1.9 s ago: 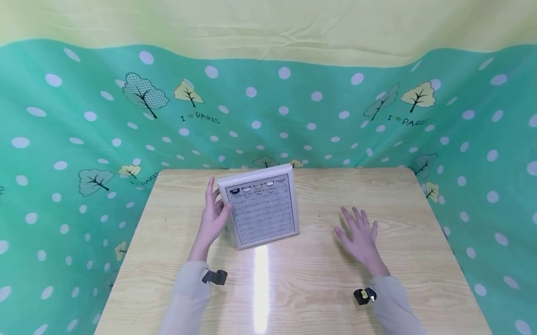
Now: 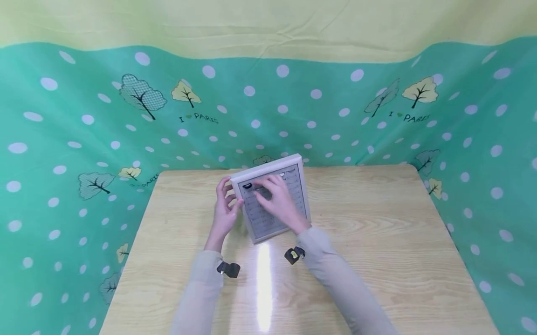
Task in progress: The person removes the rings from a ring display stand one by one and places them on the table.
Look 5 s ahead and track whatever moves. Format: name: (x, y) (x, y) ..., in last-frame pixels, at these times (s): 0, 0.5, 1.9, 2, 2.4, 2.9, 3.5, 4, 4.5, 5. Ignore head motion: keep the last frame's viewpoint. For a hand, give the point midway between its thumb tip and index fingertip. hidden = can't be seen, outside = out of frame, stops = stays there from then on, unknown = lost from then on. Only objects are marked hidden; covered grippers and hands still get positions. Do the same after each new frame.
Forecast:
black ring: (248, 185) (247, 189) (251, 192) (251, 192) (255, 194) (264, 196) (292, 196) (309, 202) (320, 204) (327, 207)
right hand: (250, 187) (244, 189) (246, 193) (247, 194) (250, 197) (260, 199) (289, 201) (308, 207) (319, 208) (327, 210)

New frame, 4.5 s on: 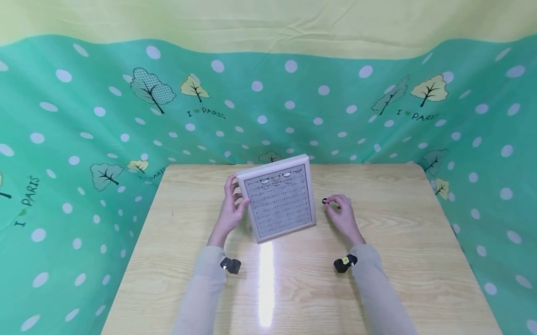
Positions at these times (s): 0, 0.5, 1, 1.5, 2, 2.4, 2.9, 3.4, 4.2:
right hand: (324, 205) (331, 207) (331, 208) (332, 205) (330, 199) (323, 193) (311, 191) (299, 190) (276, 186)

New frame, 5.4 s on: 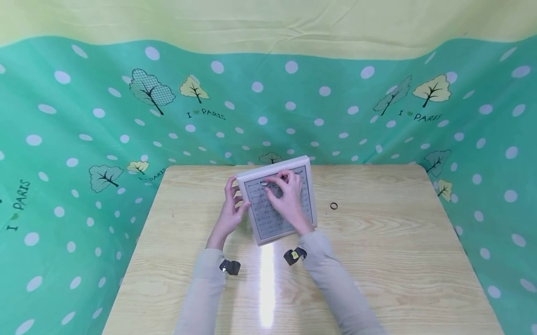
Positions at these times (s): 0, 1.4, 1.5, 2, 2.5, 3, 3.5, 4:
silver ring: (264, 183) (267, 185) (267, 185) (270, 188) (274, 188) (286, 192) (298, 193) (311, 191)
right hand: (262, 185) (263, 188) (264, 188) (267, 189) (273, 189) (285, 194) (296, 195) (311, 193)

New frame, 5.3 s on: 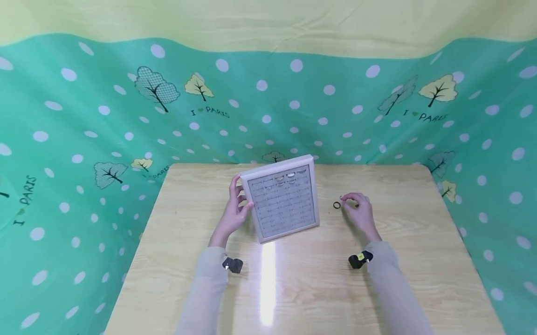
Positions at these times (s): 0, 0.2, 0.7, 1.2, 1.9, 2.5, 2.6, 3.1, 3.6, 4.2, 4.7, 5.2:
right hand: (341, 201) (344, 204) (345, 208) (346, 210) (347, 210) (347, 205) (346, 204) (342, 207) (338, 207) (315, 194) (296, 184) (282, 183)

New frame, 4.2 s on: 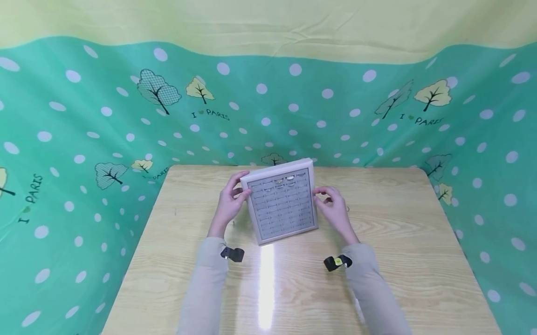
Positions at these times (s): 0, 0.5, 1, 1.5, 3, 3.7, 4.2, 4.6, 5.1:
gold ring: (279, 181) (279, 181) (279, 181) (280, 182) (281, 186) (286, 190) (294, 193) (305, 194) (313, 195)
right hand: (313, 196) (295, 185) (281, 184) (279, 183) (278, 186) (284, 193) (293, 196) (305, 197) (313, 198)

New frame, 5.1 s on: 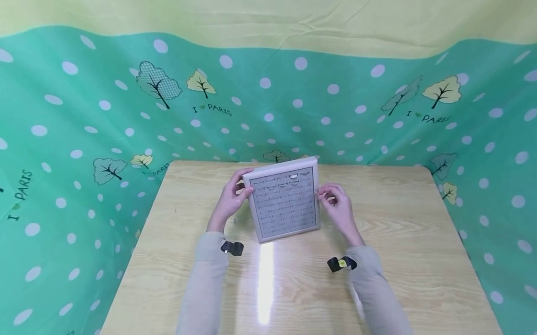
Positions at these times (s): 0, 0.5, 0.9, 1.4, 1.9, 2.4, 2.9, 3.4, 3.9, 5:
gold ring: (317, 194) (324, 202) (334, 205) (348, 207) (357, 209) stops
right hand: (317, 197) (324, 205) (334, 207) (351, 210) (358, 211) (358, 212) (357, 211) (344, 203) (331, 193) (303, 180)

